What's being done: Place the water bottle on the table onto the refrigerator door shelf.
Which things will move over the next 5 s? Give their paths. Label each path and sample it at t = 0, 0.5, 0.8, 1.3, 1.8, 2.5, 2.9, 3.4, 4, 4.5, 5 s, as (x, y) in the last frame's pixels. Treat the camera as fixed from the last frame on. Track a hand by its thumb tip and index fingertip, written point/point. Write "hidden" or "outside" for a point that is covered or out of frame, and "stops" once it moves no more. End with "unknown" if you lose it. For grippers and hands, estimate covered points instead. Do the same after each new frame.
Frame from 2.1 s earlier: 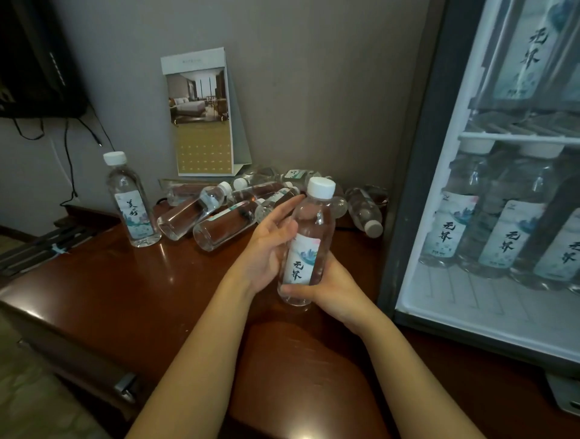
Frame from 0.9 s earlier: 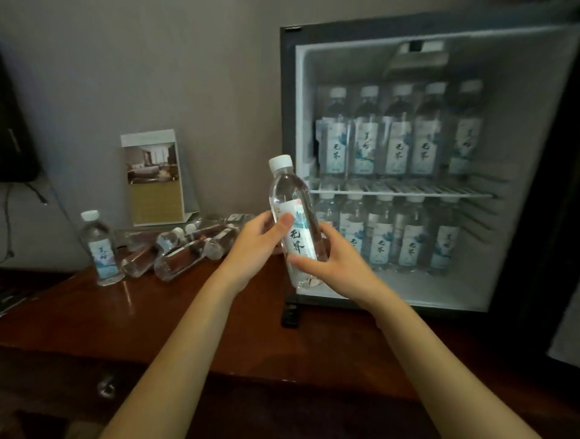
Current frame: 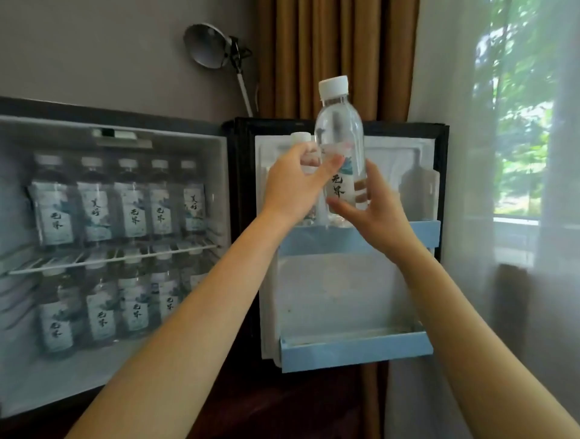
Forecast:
clear water bottle with white cap, 无界 label: (340, 154) (338, 165) (338, 176) (337, 185) (339, 184) hidden hidden hidden hidden hidden hidden
left hand: (343, 151)/(326, 149) (343, 158)/(323, 145) (342, 172)/(319, 148) (320, 185)/(299, 137) (314, 188)/(272, 122) (19, 277)/(32, 261) outside outside outside outside outside
right hand: (326, 197)/(346, 159) (326, 199)/(340, 173) (326, 210)/(337, 184) (329, 217)/(344, 169) (325, 207)/(353, 154) (94, 287)/(89, 288) outside outside outside outside outside

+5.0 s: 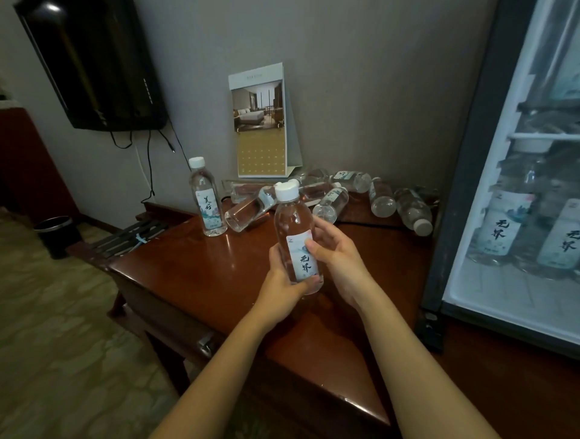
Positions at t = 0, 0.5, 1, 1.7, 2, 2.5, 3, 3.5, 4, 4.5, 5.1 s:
clear water bottle with white cap, 无界 label: (298, 239) (309, 245) (477, 184) hidden hidden hidden hidden hidden hidden hidden hidden
left hand: (320, 279)/(293, 242) (323, 289)/(307, 249) (502, 240)/(475, 201) unknown
right hand: (304, 245)/(304, 216) (313, 254)/(307, 235) (508, 187)/(483, 154) unknown

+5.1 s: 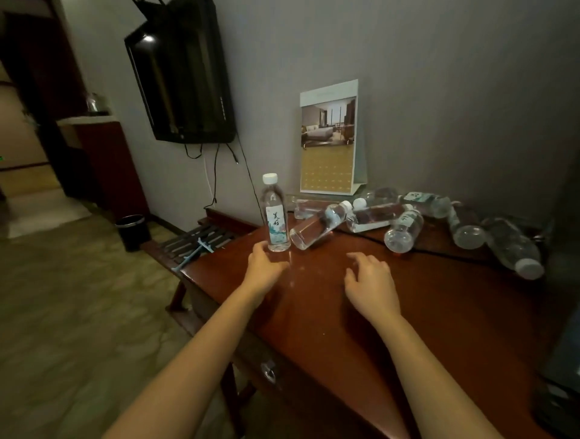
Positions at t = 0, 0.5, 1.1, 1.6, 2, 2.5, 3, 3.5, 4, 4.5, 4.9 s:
clear water bottle with white cap, 美好 label: (275, 214) (275, 213) (309, 252) (349, 300) (568, 363) hidden hidden hidden hidden hidden hidden
left hand: (288, 263)/(267, 240) (289, 228)/(266, 224) (322, 281)/(311, 263) (371, 328)/(366, 312) outside/(560, 378) unknown
right hand: (350, 265)/(348, 249) (345, 266)/(343, 246) (326, 293)/(325, 249) (347, 349)/(354, 292) (550, 422)/(543, 332) unknown

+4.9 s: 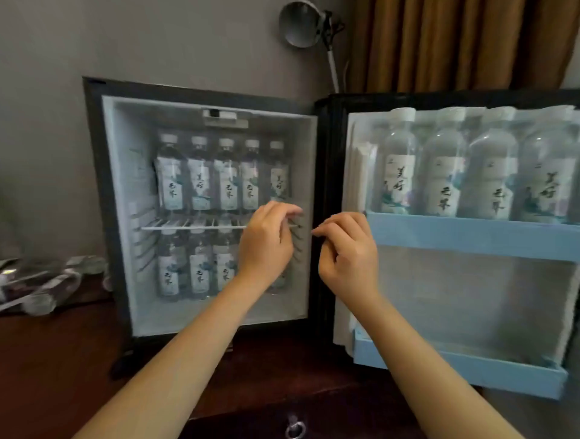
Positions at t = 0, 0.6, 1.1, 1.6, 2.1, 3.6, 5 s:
clear water bottle with white cap, 无界 label: (53, 292) (53, 292) (53, 292) (56, 287) (50, 314) (177, 280) (397, 291)
left hand: (282, 217)/(296, 211) outside/(7, 340) (7, 333)/(15, 319) (60, 293)/(38, 287) (43, 338)/(22, 315) (179, 329)/(173, 284) (395, 308)/(382, 269)
right hand: (334, 233)/(318, 232) (71, 326)/(62, 333) (56, 317)/(65, 304) (69, 308)/(81, 298) (39, 312)/(86, 291) (172, 320)/(172, 284) (399, 326)/(392, 300)

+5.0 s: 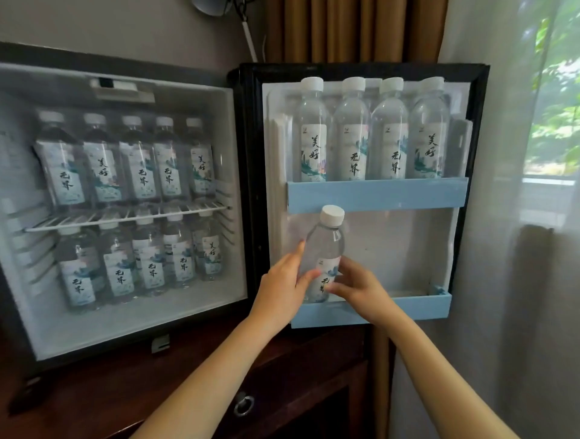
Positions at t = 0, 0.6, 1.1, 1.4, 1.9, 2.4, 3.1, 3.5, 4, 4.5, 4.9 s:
clear water bottle with white cap, 无界 label: (322, 255) (311, 263) stops
clear water bottle with white cap, 无界 label: outside outside outside outside outside outside outside outside outside outside (115, 302)
left hand: (320, 270)/(307, 237) (298, 262)/(295, 233) (257, 271)/(265, 256) (185, 289)/(193, 272) outside outside outside outside outside outside (111, 323)/(120, 294)
right hand: (326, 286)/(318, 264) (313, 277)/(312, 256) (324, 256)/(316, 262) (220, 263)/(218, 272) outside/(5, 357) outside outside outside outside outside (123, 294)/(122, 279)

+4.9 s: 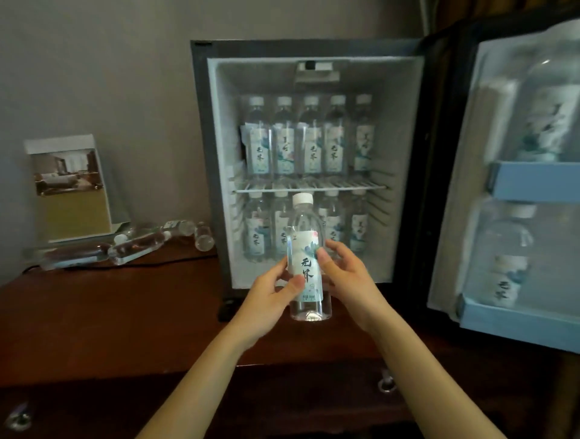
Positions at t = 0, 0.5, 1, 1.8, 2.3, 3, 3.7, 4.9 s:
clear water bottle with white cap, 无界 label: (307, 258) (539, 265) outside (557, 268) (556, 268) (558, 267) hidden hidden
left hand: (309, 275)/(311, 253) (523, 287)/(516, 244) (579, 266)/(568, 236) (529, 254)/(530, 246) (500, 229)/(490, 212) (527, 239)/(487, 216) (264, 261)/(269, 267) (126, 261)/(118, 244)
right hand: (313, 253)/(310, 241) (522, 299)/(535, 244) outside (549, 293)/(570, 239) (532, 305)/(576, 240) (535, 291)/outside (304, 278)/(294, 278) (143, 263)/(144, 266)

